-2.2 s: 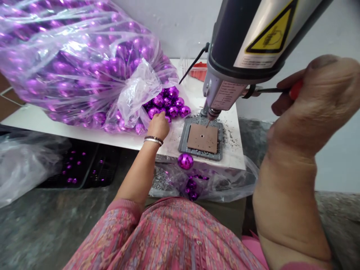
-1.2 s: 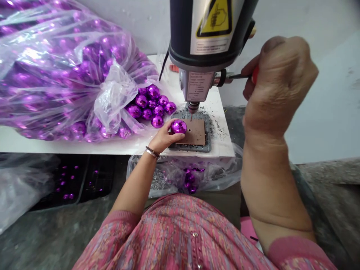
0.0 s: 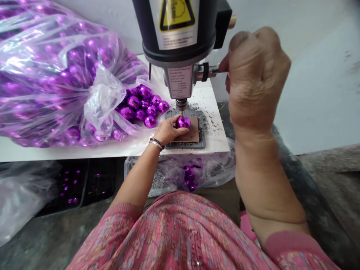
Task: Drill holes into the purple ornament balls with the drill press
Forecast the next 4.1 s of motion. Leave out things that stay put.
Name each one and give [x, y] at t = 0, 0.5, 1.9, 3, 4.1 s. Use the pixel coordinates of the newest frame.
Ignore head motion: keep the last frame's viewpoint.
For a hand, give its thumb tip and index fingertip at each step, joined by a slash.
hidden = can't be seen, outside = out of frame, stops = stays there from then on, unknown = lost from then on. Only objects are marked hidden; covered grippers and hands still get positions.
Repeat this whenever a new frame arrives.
drill press feed lever with red knob: [222, 70] [224, 90] [225, 72] [224, 77] hidden
shiny purple ornament ball: [150, 121] [150, 121] [152, 122] [160, 128] hidden
left hand: [188, 130]/[184, 119] [188, 130]/[185, 121] [153, 120]/[150, 121] [155, 124]/[164, 124] [133, 118]/[130, 108]
right hand: [241, 28]/[238, 67] [221, 90]/[218, 100] [255, 34]/[234, 72] [251, 43]/[229, 74] unknown

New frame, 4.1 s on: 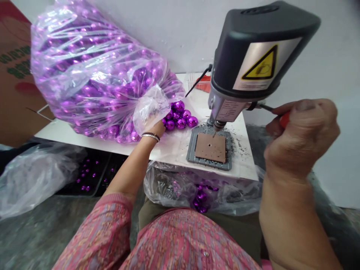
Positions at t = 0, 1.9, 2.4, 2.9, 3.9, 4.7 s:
drill press feed lever with red knob: hidden hidden [276, 119] [267, 121] [280, 107] [286, 94]
left hand: [165, 126]/[165, 116] [214, 148]/[213, 135] stops

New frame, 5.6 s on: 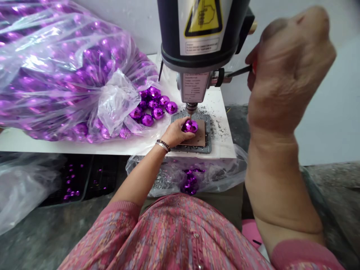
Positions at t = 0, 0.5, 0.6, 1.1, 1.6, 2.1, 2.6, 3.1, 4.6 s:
drill press feed lever with red knob: [244, 70] [239, 93] [237, 95] [231, 99] [245, 76] [243, 78] [241, 78] [242, 78] [233, 94]
shiny purple ornament ball: [191, 127] [192, 127] [192, 128] [193, 127] [190, 153] hidden hidden hidden hidden
shiny purple ornament ball: [147, 120] [147, 120] [147, 120] [147, 120] [147, 120] [148, 116] [171, 126] [184, 126] [192, 128]
left hand: [193, 135]/[192, 118] [193, 134]/[193, 120] [193, 134]/[193, 121] [194, 135]/[193, 120] [168, 129]/[169, 121] [150, 122]/[147, 112] [168, 126]/[171, 119] [185, 129]/[183, 120] [193, 134]/[191, 119]
right hand: [285, 16]/[273, 54] [246, 96]/[237, 102] [243, 99]/[235, 103] [242, 107]/[232, 108] [296, 31]/[261, 67] [279, 42]/[260, 77] [276, 48]/[263, 72] [272, 43]/[260, 73] [242, 102]/[234, 104]

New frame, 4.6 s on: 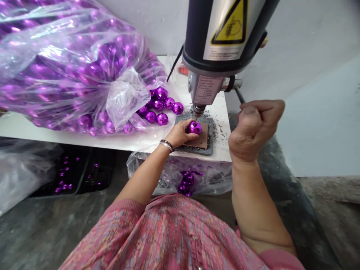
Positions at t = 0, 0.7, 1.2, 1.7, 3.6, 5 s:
drill press feed lever with red knob: [241, 99] [256, 81] [255, 82] [254, 82] [255, 62] [241, 98]
shiny purple ornament ball: [195, 129] [191, 142] hidden hidden hidden hidden
shiny purple ornament ball: [162, 119] [162, 119] [167, 118] [188, 128] [196, 126] [194, 129]
left hand: [195, 136]/[195, 121] [186, 139]/[187, 125] [168, 124]/[163, 112] [188, 135]/[185, 121] [194, 134]/[194, 118] [194, 136]/[196, 120]
right hand: [250, 107]/[241, 109] [307, 41]/[274, 70] [303, 49]/[271, 77] [294, 48]/[274, 77] outside/[263, 19] [246, 111]/[234, 110]

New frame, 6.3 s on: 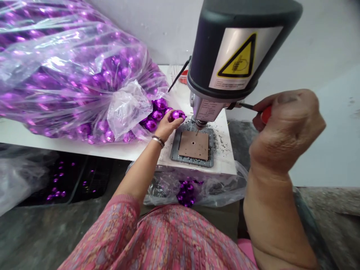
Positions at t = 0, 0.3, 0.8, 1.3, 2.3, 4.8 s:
drill press feed lever with red knob: [255, 110] [256, 111] [255, 106] [260, 97] [239, 123] hidden
shiny purple ornament ball: [178, 116] [182, 133] [188, 137] [194, 139] [195, 139] hidden
shiny purple ornament ball: [173, 118] [173, 118] [173, 118] [173, 118] [173, 118] [195, 140]
left hand: [182, 119]/[178, 110] [182, 133]/[183, 126] [191, 143]/[189, 132] [195, 146]/[196, 131] [196, 147]/[197, 130] [194, 146]/[194, 131]
right hand: [287, 97]/[254, 108] [293, 94]/[260, 109] [285, 78]/[269, 105] [293, 49]/[263, 90] [243, 135]/[233, 132] unknown

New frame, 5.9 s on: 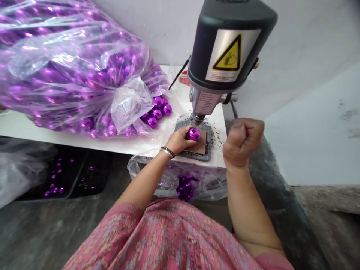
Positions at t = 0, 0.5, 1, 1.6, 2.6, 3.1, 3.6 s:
drill press feed lever with red knob: [236, 115] [252, 94] [249, 97] [249, 98] [252, 80] [249, 78] [249, 77]
shiny purple ornament ball: [193, 135] [188, 150] hidden hidden hidden hidden hidden
shiny purple ornament ball: hidden hidden [153, 121] [173, 128] [186, 134] [188, 132] [193, 134]
left hand: [193, 142]/[194, 128] [188, 153]/[188, 137] [153, 127]/[152, 120] [167, 125]/[175, 129] [189, 135]/[184, 130] [192, 135]/[188, 129] [194, 141]/[193, 126]
right hand: [239, 125]/[232, 126] [291, 55]/[260, 82] [283, 71]/[258, 93] [281, 72]/[263, 95] [293, 23]/[266, 58] [270, 30]/[267, 52] [273, 27]/[259, 43]

